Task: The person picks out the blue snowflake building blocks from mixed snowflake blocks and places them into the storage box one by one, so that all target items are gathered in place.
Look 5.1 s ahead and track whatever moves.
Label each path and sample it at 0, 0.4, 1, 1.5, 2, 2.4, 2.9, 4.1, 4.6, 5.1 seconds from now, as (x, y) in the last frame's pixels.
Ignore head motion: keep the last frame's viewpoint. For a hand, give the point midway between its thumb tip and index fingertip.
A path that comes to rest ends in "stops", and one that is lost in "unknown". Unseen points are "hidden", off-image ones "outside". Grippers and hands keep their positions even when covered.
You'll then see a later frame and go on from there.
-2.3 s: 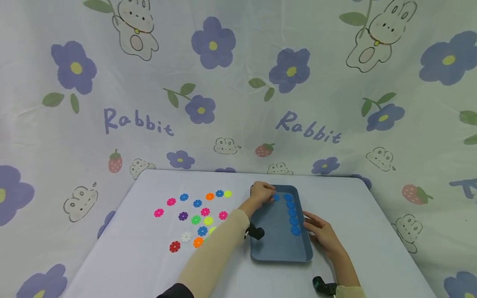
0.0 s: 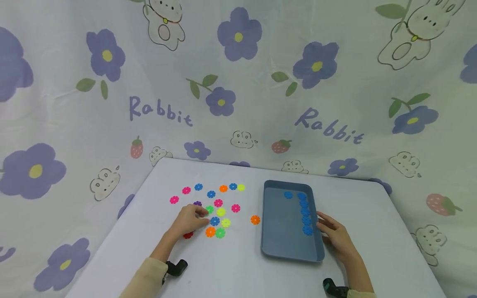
blue snowflake block: (215, 221) (215, 221) (215, 221) (216, 221) (225, 215) (237, 210) (254, 206) (283, 198) (293, 197) (293, 199)
left hand: (204, 220) (205, 221) (210, 224) (211, 222) (220, 215) (232, 210) (249, 205) (284, 194) (290, 195) (287, 197)

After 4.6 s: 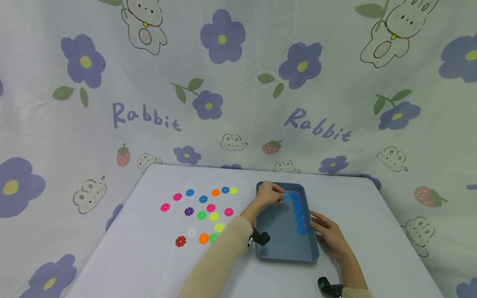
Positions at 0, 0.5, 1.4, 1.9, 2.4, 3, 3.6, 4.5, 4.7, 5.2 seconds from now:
left hand: (281, 195) (280, 198) (278, 203) (278, 202) (278, 203) (278, 203) (278, 202) (254, 184) (240, 184) (201, 187)

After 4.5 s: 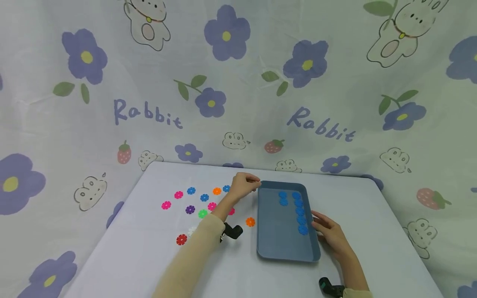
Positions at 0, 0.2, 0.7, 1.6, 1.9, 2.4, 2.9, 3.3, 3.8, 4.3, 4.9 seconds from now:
blue snowflake block: (191, 190) (191, 190) (191, 190) (191, 190) (191, 190) (196, 189) (207, 187) (217, 189) (235, 191) (254, 196) (273, 199)
left hand: (256, 184) (242, 183) (203, 185) (183, 193) (184, 193) (189, 190) (200, 188) (210, 188) (229, 192) (247, 194) (268, 199)

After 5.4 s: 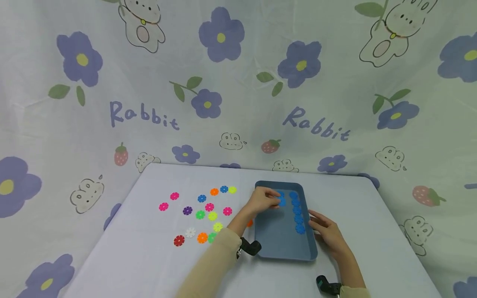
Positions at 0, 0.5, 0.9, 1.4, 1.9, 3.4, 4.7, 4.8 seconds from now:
blue snowflake block: (282, 201) (285, 204) (286, 207) (285, 211) stops
left hand: (277, 201) (280, 203) (281, 207) (281, 210) (279, 210) (279, 211) (273, 195) (268, 191)

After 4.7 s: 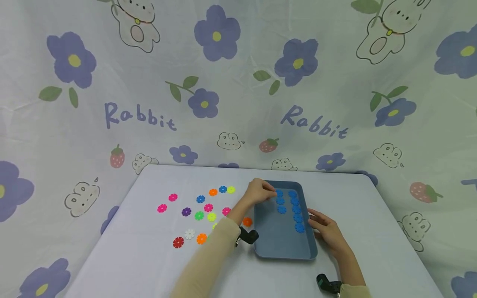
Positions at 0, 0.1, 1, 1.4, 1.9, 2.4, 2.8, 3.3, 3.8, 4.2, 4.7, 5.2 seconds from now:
blue snowflake block: (200, 199) (200, 199) (200, 199) (200, 199) (200, 199) (200, 199) (200, 199) (201, 199) (202, 197) (214, 194) (237, 189) (256, 193)
left hand: (272, 195) (266, 191) (206, 190) (193, 197) (190, 201) (191, 203) (192, 204) (195, 202) (198, 198) (209, 193) (231, 189) (250, 192)

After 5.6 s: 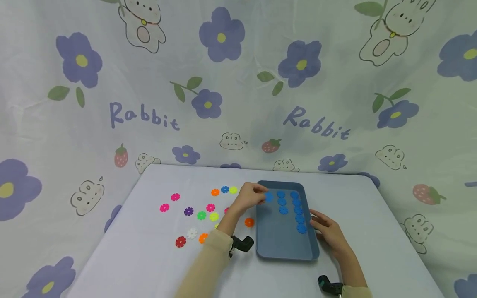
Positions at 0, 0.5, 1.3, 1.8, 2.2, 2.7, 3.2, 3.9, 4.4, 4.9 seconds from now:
blue snowflake block: (268, 197) (279, 203) (286, 210) (287, 215) stops
left hand: (263, 196) (273, 203) (281, 209) (281, 213) (282, 216) (281, 217) (282, 218) (281, 218) (281, 209) (262, 195)

